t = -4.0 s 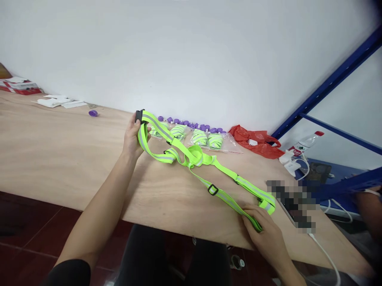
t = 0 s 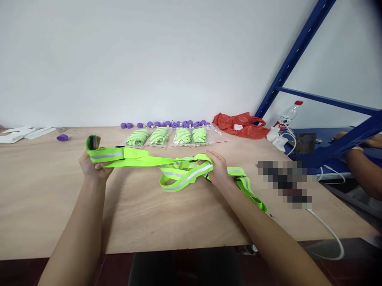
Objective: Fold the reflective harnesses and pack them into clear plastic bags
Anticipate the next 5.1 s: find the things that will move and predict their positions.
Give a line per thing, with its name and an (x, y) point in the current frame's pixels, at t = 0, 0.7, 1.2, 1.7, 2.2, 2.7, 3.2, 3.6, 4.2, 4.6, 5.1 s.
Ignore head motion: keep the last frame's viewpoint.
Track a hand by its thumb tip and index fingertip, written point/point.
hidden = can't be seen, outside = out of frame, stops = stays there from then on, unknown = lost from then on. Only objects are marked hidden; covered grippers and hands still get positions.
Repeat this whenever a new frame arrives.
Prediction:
neon green reflective harness: (179, 168) (186, 167) (189, 169) (191, 176) (193, 186) (190, 186) (185, 186) (194, 164) (184, 170) (186, 168) (193, 168)
left hand: (93, 141)/(98, 139) (128, 149)/(126, 140) (125, 150)/(125, 155) (119, 148)/(117, 148) (124, 153)/(127, 158) (129, 149)/(124, 147) (179, 173)/(176, 180) (180, 186)/(184, 178) (175, 176)/(183, 174) (176, 174)/(181, 176) (180, 180)/(189, 175)
right hand: (204, 150)/(203, 155) (208, 148)/(208, 153) (209, 146)/(208, 159) (220, 143)/(214, 155) (210, 146)/(207, 146) (208, 179)/(206, 173) (194, 175)/(185, 176) (209, 142)/(204, 140) (196, 167)/(200, 173) (181, 168)/(183, 171) (196, 160)/(193, 160)

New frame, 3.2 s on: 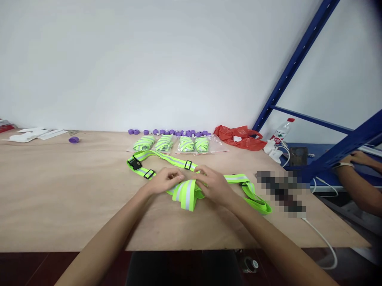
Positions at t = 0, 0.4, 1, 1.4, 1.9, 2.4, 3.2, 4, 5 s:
neon green reflective harness: (190, 189) (198, 169) (189, 174) (191, 173) (197, 173) (202, 174) (208, 149) (207, 153) (202, 154)
left hand: (184, 176)/(181, 183) (186, 188)/(188, 182) (180, 180)/(187, 178) (181, 178)/(186, 180) (185, 183)/(193, 179) (200, 194)/(206, 188) (198, 129)/(193, 141) (200, 120)/(200, 126) (176, 106)/(177, 110)
right hand: (198, 178)/(190, 180) (211, 150)/(207, 148) (200, 171)/(203, 178) (187, 172)/(188, 174) (201, 165)/(198, 165) (202, 163)/(200, 161) (234, 112)/(231, 111) (229, 113)/(221, 120) (223, 117)/(210, 119)

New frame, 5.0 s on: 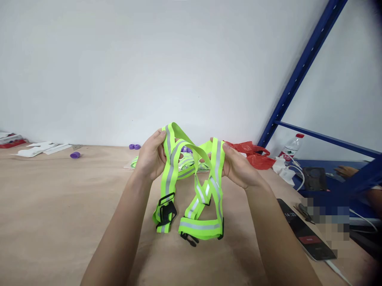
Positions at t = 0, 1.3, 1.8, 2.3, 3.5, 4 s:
neon green reflective harness: (197, 183) (144, 165) (116, 175) (147, 171) (199, 194) (205, 191)
left hand: (169, 130)/(171, 134) (60, 109)/(74, 77) unknown
right hand: (221, 141)/(208, 141) (220, 160)/(213, 149) (240, 145)/(238, 143) (213, 166)/(214, 168) (226, 146)/(223, 139) (229, 142)/(228, 137)

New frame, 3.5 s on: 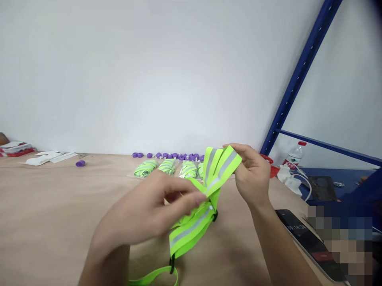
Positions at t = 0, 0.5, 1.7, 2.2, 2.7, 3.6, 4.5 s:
neon green reflective harness: (203, 203) (208, 200) (178, 197) (183, 204) (170, 208) (191, 281) (191, 224)
left hand: (206, 196)/(203, 208) (199, 182)/(187, 201) (164, 169)/(155, 115) (174, 166)/(184, 147) (155, 148)/(154, 120) (142, 125)/(147, 122) (176, 270)/(177, 278)
right hand: (227, 155)/(224, 148) (230, 151)/(228, 146) (208, 162)/(213, 134) (191, 185)/(180, 161) (163, 237)/(173, 169) (234, 181)/(241, 181) (231, 260)/(216, 236)

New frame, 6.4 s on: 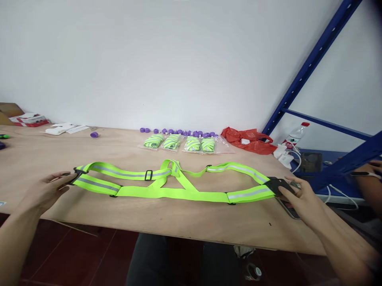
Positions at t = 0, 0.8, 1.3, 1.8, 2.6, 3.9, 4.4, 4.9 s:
neon green reflective harness: (174, 183) (188, 186) (188, 186) (186, 180) (191, 174) stops
right hand: (277, 183)/(280, 177) (238, 205)/(238, 188) (237, 199)/(235, 188) (241, 174)/(238, 164) (218, 166)/(216, 161) (213, 173)/(212, 166) (211, 176)/(208, 170) (208, 174)/(208, 162)

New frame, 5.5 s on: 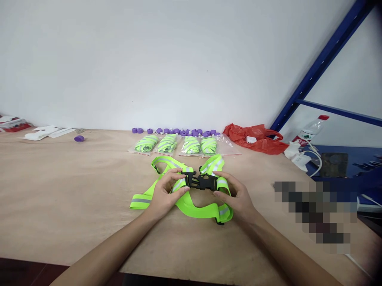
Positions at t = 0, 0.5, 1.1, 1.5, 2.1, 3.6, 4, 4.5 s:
neon green reflective harness: (188, 191) (188, 191) (191, 191) (194, 192) (192, 199) (193, 224) stops
left hand: (187, 188)/(185, 178) (193, 193)/(188, 182) (184, 201)/(189, 178) (153, 206)/(167, 191) (140, 219)/(150, 199) outside/(217, 254) outside/(219, 262) outside/(219, 262)
right hand: (213, 190)/(212, 173) (211, 193)/(213, 172) (216, 196)/(211, 176) (253, 207)/(228, 187) (251, 213)/(247, 208) (207, 181)/(201, 180) (200, 198)/(202, 192) (206, 186)/(202, 179)

